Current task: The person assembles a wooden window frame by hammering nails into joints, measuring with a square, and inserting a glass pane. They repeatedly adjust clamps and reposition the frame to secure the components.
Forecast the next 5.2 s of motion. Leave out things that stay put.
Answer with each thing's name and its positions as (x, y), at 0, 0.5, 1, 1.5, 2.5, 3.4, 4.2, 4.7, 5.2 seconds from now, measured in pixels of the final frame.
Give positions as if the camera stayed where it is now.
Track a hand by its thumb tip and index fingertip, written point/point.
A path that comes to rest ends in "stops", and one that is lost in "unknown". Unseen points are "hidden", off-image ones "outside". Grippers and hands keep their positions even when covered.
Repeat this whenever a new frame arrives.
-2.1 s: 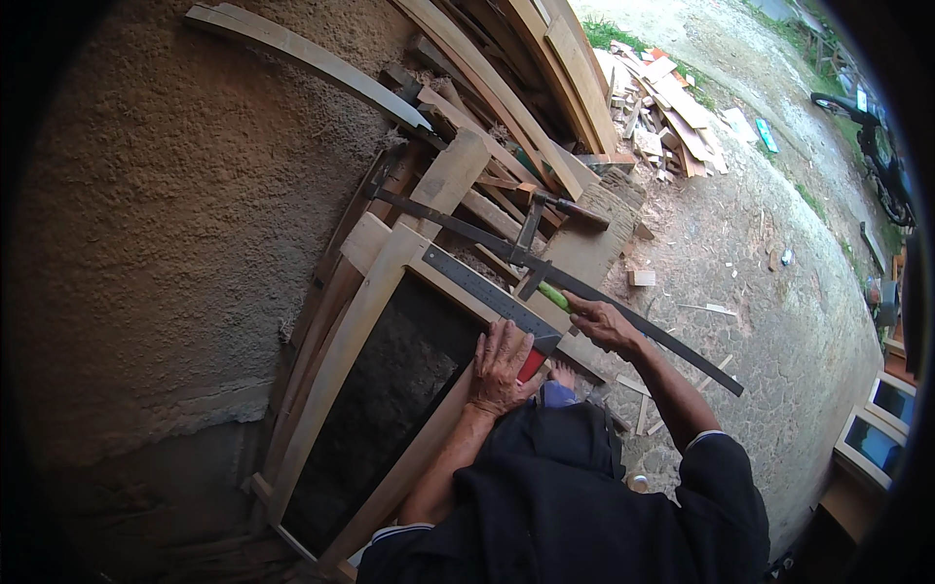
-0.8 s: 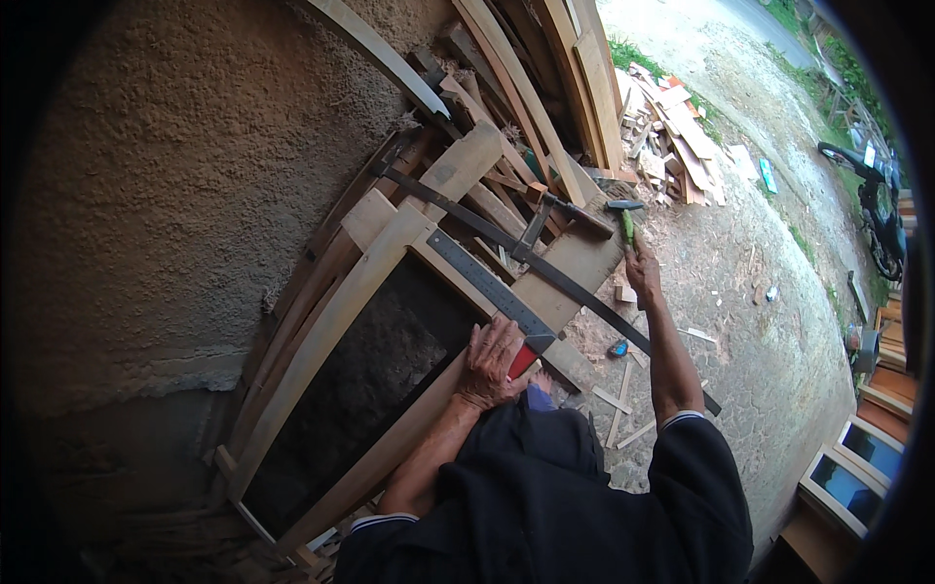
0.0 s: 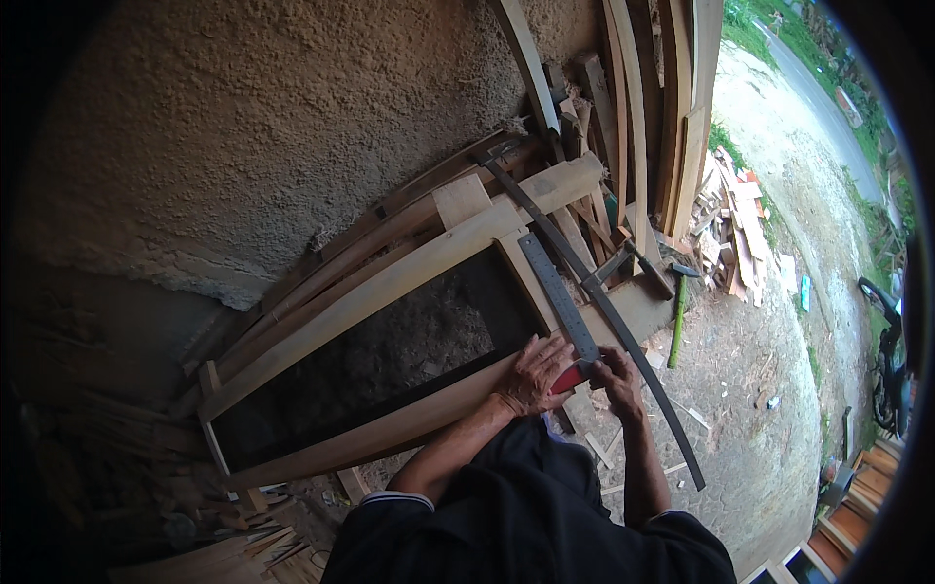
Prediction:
steel try square with red handle: (562, 307) (386, 218) (288, 257) (302, 262) (293, 258) stops
long metal bar clamp: (592, 286) (592, 286) (592, 286) (592, 286) (603, 289) (587, 281) (563, 357) (524, 396) (525, 404)
left hand: (570, 393)/(572, 357) (409, 240)/(414, 241) (297, 258)/(300, 260) (308, 263)/(311, 262) (295, 278)/(285, 270) (523, 386)/(512, 349) (550, 409)/(534, 375) (531, 389)/(546, 393) (535, 402)/(545, 404)
right hand: (594, 362)/(591, 352) (458, 304)/(455, 284) (491, 344)/(490, 321) (492, 341)/(502, 318) (635, 361)/(642, 348) (621, 356)/(635, 368) (590, 455)/(606, 461) (556, 499)/(572, 505) (547, 494)/(564, 496)

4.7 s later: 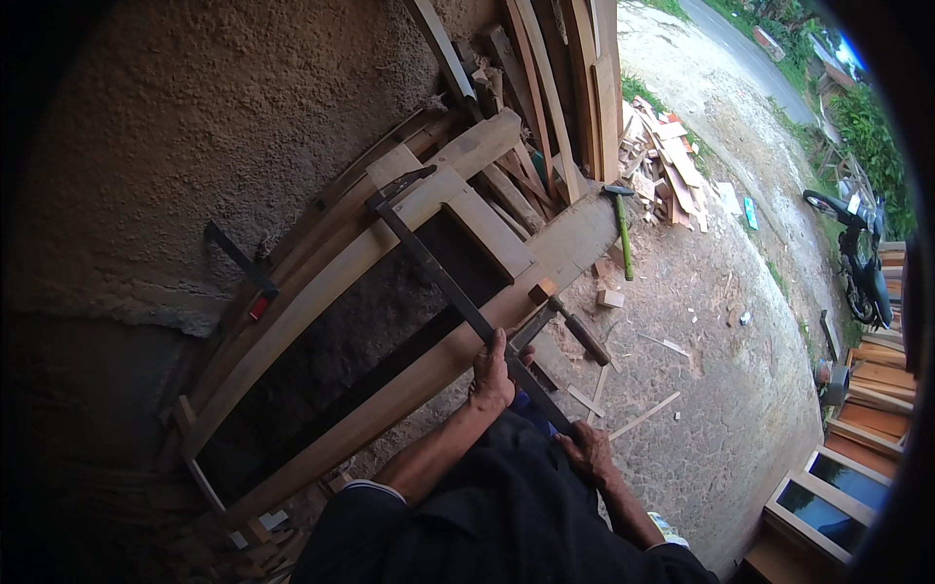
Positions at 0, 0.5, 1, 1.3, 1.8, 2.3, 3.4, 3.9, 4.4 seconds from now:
long metal bar clamp: (494, 343) (498, 357) (507, 355) (506, 356) (506, 358) (506, 356) (502, 357) stops
left hand: (497, 328)/(514, 331) (505, 343)/(516, 346) (505, 338)/(520, 358) (502, 337)/(515, 358) (501, 341)/(521, 355) (502, 339)/(517, 353) (498, 331)/(506, 349) (490, 330)/(498, 365) (491, 331)/(503, 355)
right hand: (555, 437)/(574, 440) (545, 436)/(563, 436) (570, 403)/(568, 406) (602, 358)/(591, 357) (544, 416)/(549, 421) (545, 416)/(551, 419) (554, 421)/(553, 421) (583, 370)/(588, 363) (578, 350)/(569, 354)

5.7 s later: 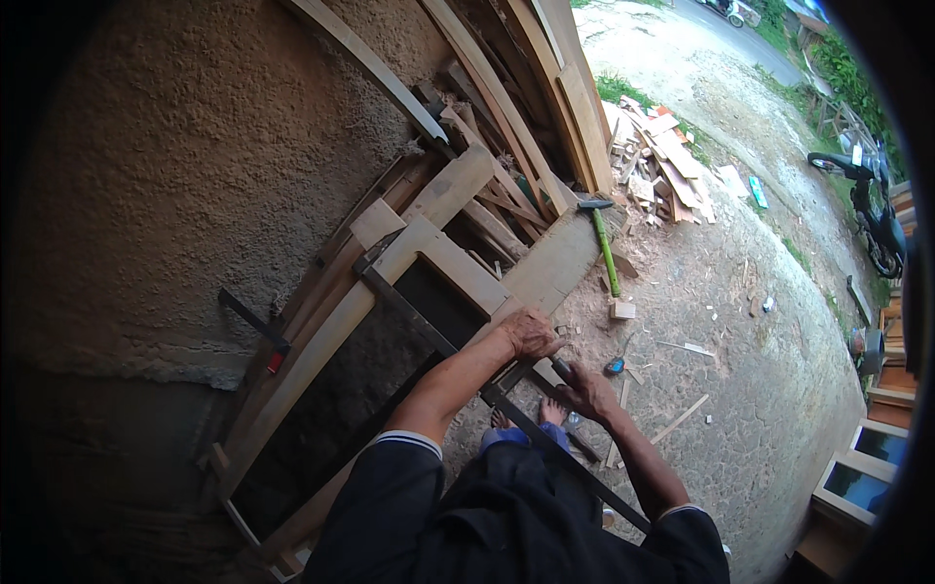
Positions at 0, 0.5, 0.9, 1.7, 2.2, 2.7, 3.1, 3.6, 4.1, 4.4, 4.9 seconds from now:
left hand: (559, 347)/(537, 344) (563, 340)/(539, 339) (562, 340)/(539, 340) (460, 262)/(448, 238) (402, 249)/(381, 238) (400, 251)/(380, 241) (399, 249)/(379, 240) (399, 248)/(379, 239) (399, 249)/(379, 241) stops
right hand: (558, 389)/(566, 372) (557, 380)/(566, 365) (556, 380)/(560, 380) (562, 374)/(574, 363) (562, 392)/(563, 387) (562, 392)/(566, 391) (564, 380)/(574, 368) (562, 381)/(571, 370) (562, 397)/(565, 394) (567, 384)/(575, 372) (566, 399)/(573, 397)

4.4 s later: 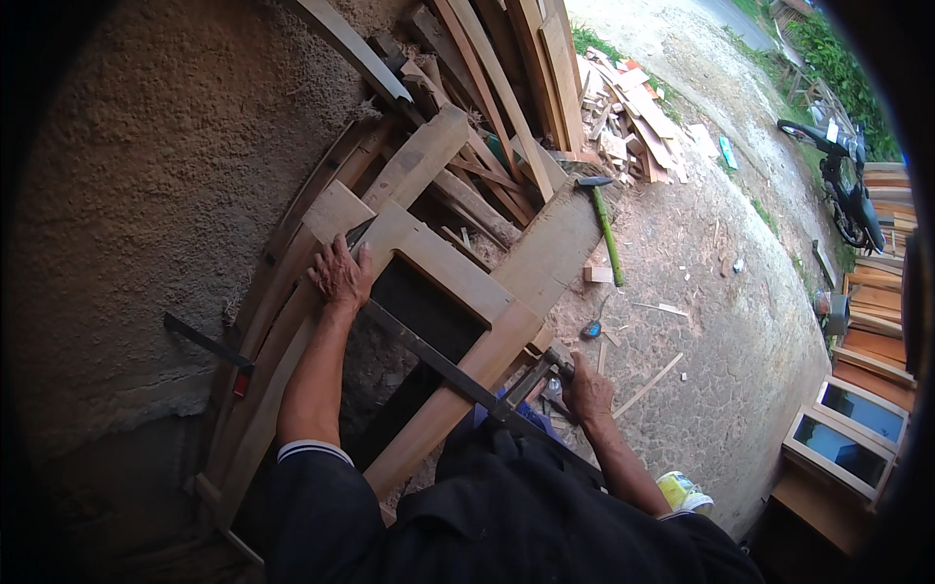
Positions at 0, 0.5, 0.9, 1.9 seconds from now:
green-handled hammer: (606, 229) (606, 229) (601, 214) (567, 384)
right hand: (565, 381)/(572, 366) (568, 399)/(577, 398) (591, 263)/(609, 244) (553, 392)/(570, 368)

